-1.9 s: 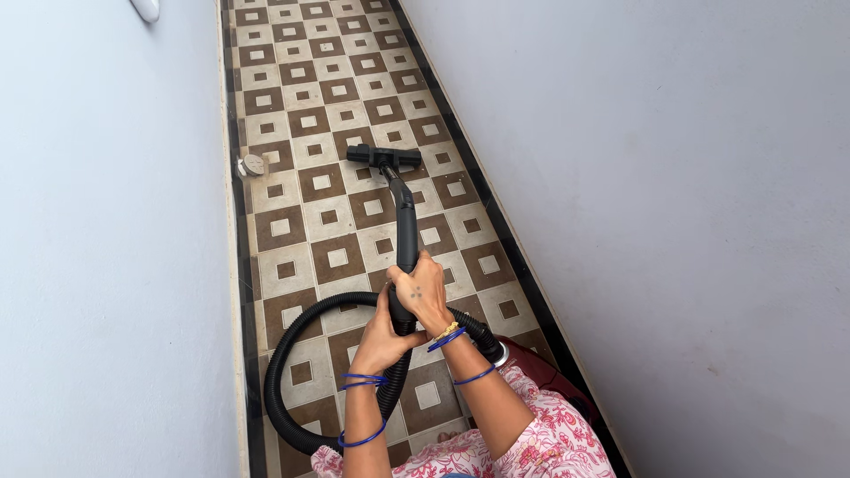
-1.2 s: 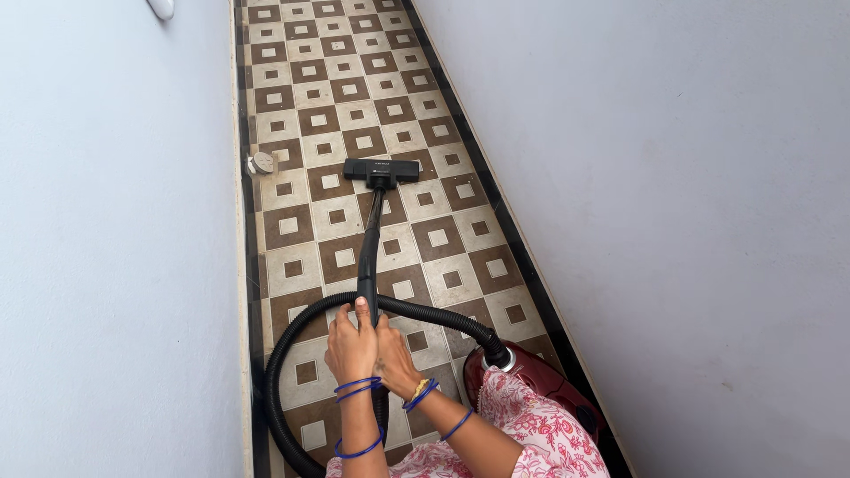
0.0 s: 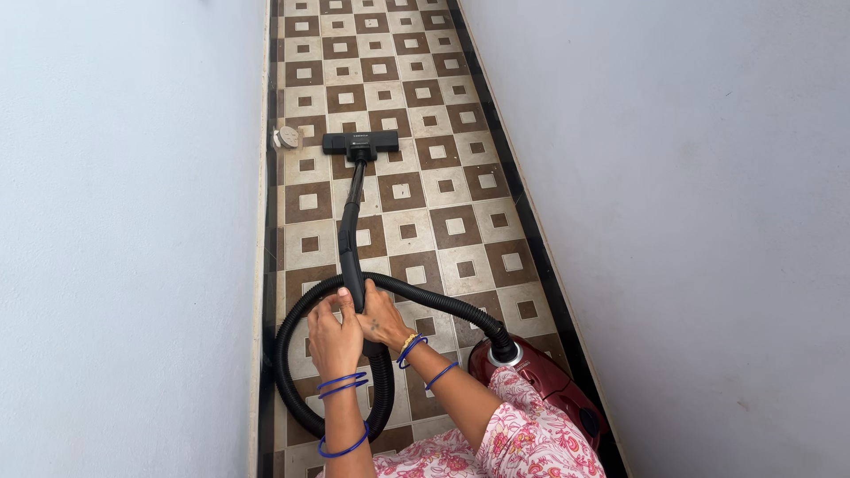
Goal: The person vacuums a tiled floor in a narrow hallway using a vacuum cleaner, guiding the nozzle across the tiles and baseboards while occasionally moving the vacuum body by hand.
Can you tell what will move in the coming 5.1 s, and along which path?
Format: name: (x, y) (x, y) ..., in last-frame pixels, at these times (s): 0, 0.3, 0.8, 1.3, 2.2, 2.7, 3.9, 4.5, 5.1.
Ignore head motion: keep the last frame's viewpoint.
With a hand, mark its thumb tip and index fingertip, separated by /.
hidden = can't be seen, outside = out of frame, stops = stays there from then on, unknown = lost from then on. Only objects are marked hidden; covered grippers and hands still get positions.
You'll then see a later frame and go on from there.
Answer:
black vacuum wand with floor nozzle and hose: (349, 223) (331, 230) (321, 262) (323, 315) (393, 251) (410, 307) (430, 260) (436, 273) (459, 228)
left hand: (343, 290)/(337, 301) (349, 304)/(338, 316) (354, 347)/(335, 353) (355, 401)/(328, 400) (382, 392)/(363, 391) (358, 379)/(350, 383) (399, 364)/(392, 363) (375, 365)/(369, 365) (423, 364)/(411, 362)
right hand: (337, 302)/(362, 297) (331, 320)/(353, 301) (325, 361)/(345, 335) (336, 401)/(344, 414) (397, 331)/(411, 313) (407, 392)/(420, 379) (417, 331)/(437, 321) (418, 351)/(435, 344) (445, 287)/(464, 280)

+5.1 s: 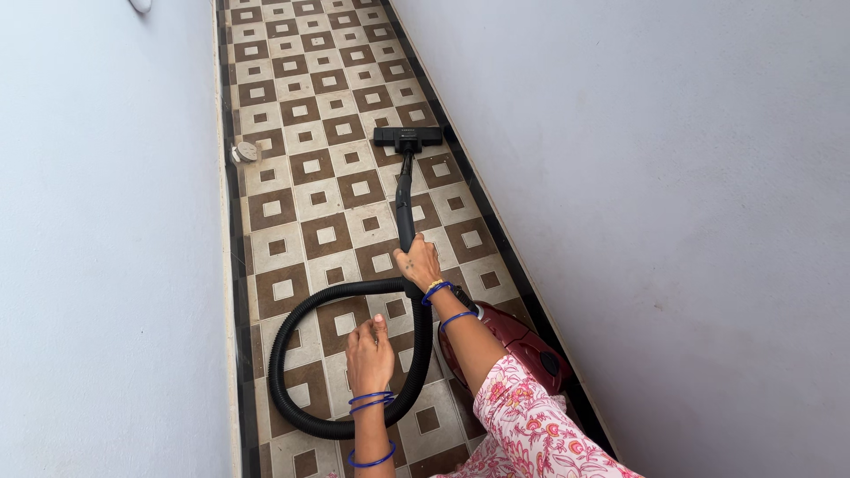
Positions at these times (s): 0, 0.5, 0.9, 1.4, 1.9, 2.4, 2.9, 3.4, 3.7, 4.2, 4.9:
black vacuum wand with floor nozzle and hose: (404, 197) (413, 240) (397, 277) (403, 252) (388, 219) (336, 279) (306, 274) (296, 246) (289, 284) (278, 288) (263, 231)
left hand: (379, 314)/(373, 321) (373, 316)/(371, 323) (354, 318)/(356, 329) (414, 323)/(401, 331) (384, 277)/(368, 274) (302, 386)/(289, 377) (293, 382)/(286, 384) (304, 325)/(295, 321) (285, 380)/(279, 383) (287, 388)/(276, 389) (282, 294)/(269, 298)
right hand: (397, 252)/(416, 245) (402, 319)/(421, 311) (362, 380)/(384, 372) (406, 298)/(397, 329) (417, 294)/(423, 284) (373, 323)/(385, 300) (355, 343)/(365, 315) (364, 342)/(371, 320) (363, 345)/(366, 324) (360, 348)/(361, 334) (378, 355)/(378, 342)

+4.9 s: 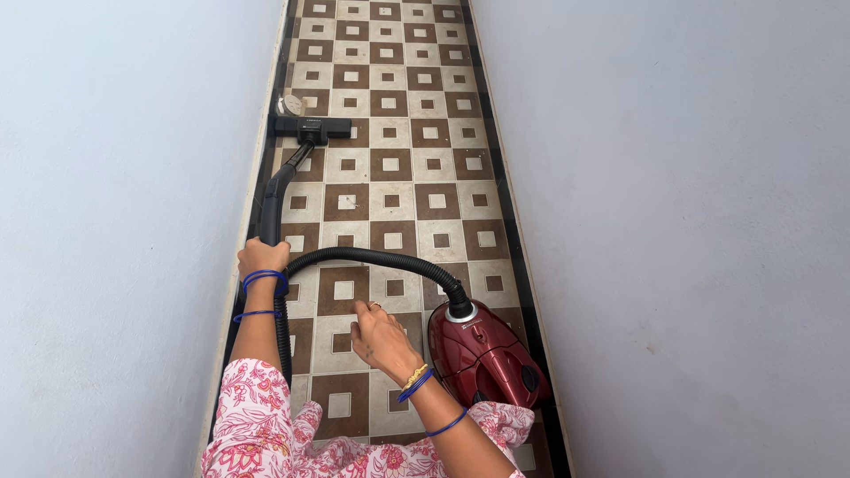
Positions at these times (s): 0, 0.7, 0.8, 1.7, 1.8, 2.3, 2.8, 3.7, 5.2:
black vacuum wand with floor nozzle and hose: (279, 183) (275, 262) (268, 280) (236, 354) (244, 333) (274, 274) (287, 280) (389, 312) (356, 355)
red vacuum cleaner body: (485, 358) (485, 358) (485, 358) (483, 362) (484, 363) (486, 364) (484, 374) outside outside
left hand: (283, 247)/(271, 248) (277, 344)/(268, 337) (269, 361)/(257, 354) (240, 460)/(232, 462) (254, 425)/(247, 430) (288, 344)/(284, 348) (301, 359)/(296, 356) (396, 389)/(394, 389) (309, 455)/(300, 448)
right hand: (356, 326)/(360, 314) (437, 362)/(450, 353) (449, 367)/(462, 352) (503, 424)/(509, 401) (503, 417)/(508, 389) (484, 373)/(500, 335) (500, 383)/(496, 342) outside (366, 454)/(385, 428)

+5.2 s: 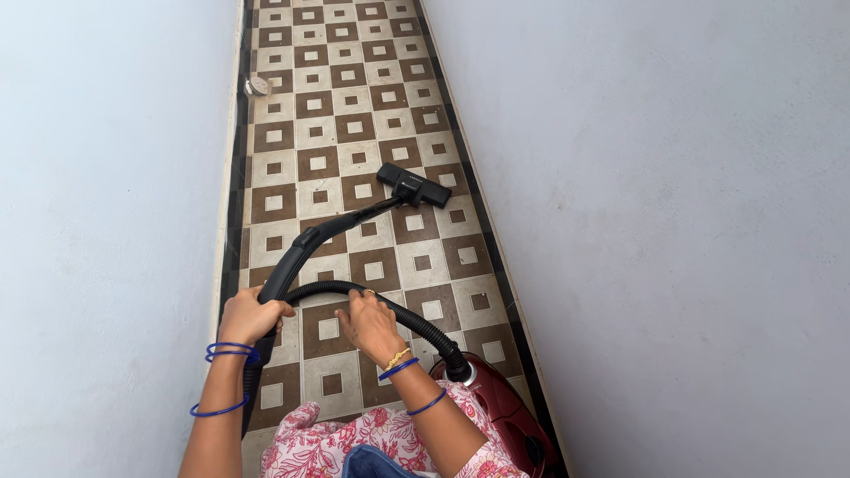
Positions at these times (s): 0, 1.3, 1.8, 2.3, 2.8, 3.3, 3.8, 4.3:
black vacuum wand with floor nozzle and hose: (319, 234) (238, 260) (300, 196) (295, 236) (258, 246) (239, 263) (254, 227) (342, 209)
left hand: (289, 310)/(282, 309) (222, 355)/(221, 356) (301, 261)/(303, 261) (268, 317)/(263, 323) (247, 333)/(237, 330) (243, 351)/(239, 362) (264, 301)/(264, 301) (334, 277)/(333, 280)
right hand: (338, 313)/(353, 298) (330, 324)/(345, 310) (337, 317)/(352, 307) (333, 318)/(349, 308) (331, 324)/(346, 310) (324, 327)/(338, 312) (317, 334)/(330, 319) (337, 310)/(349, 294)

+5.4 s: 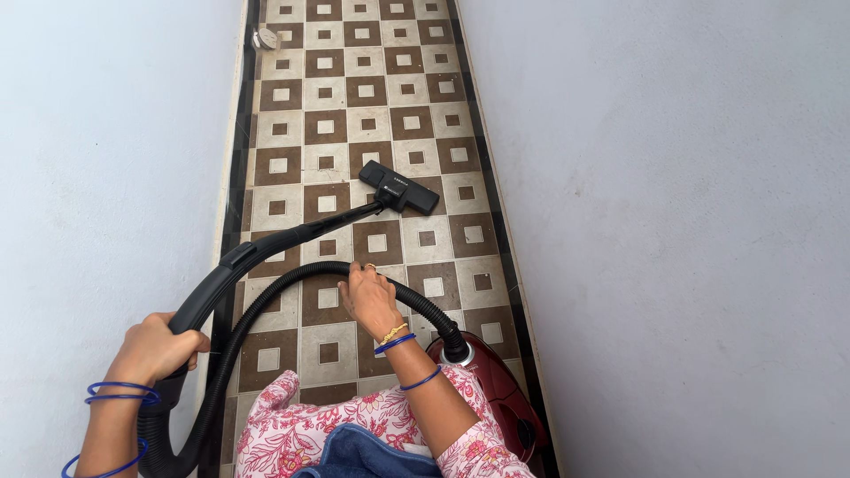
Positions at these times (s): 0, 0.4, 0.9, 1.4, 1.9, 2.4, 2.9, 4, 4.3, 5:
black vacuum wand with floor nozzle and hose: (263, 248) (259, 236) (316, 186) (336, 193) (337, 194) (339, 200) (341, 197) (342, 198) (342, 198) (349, 203)
left hand: (204, 347)/(196, 353) (211, 329)/(200, 325) (314, 253)/(305, 249) (318, 244)/(338, 259) (332, 251)/(347, 262) (344, 256)/(355, 271) (344, 256)/(352, 269) (346, 257)/(353, 272) (345, 256)/(353, 272) (348, 250)/(337, 246)
right hand: (341, 285)/(356, 275) (333, 288)/(348, 278) (336, 292)/(350, 275) (333, 290)/(341, 276) (330, 283)/(344, 270) (341, 291)/(355, 273) (345, 295)/(362, 271) (346, 296)/(363, 275) (347, 294)/(362, 273) (350, 266)/(374, 266)

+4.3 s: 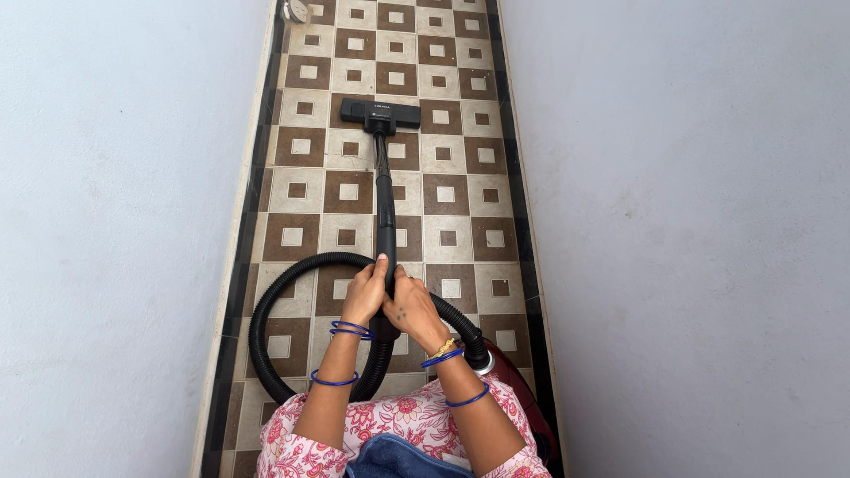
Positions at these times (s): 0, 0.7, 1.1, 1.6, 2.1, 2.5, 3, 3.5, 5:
black vacuum wand with floor nozzle and hose: (385, 194) (392, 200) (382, 184) (392, 204) (435, 227) (500, 270) (464, 209) (463, 211) (482, 198)
left hand: (382, 254)/(384, 270) (389, 250)/(373, 243) (378, 248)/(355, 234) (376, 251)/(354, 236) (371, 252)/(348, 238) (368, 253)/(347, 241) (375, 253)/(354, 239) (371, 254)/(349, 240) (402, 275)/(384, 259)
right hand: (384, 295)/(400, 274) (387, 266)/(409, 267) (405, 248)/(416, 235) (435, 268)/(440, 250) (499, 289)/(502, 266) (563, 353)/(564, 340) (508, 282)/(513, 270) (504, 283)/(515, 264) (482, 265)/(503, 259)

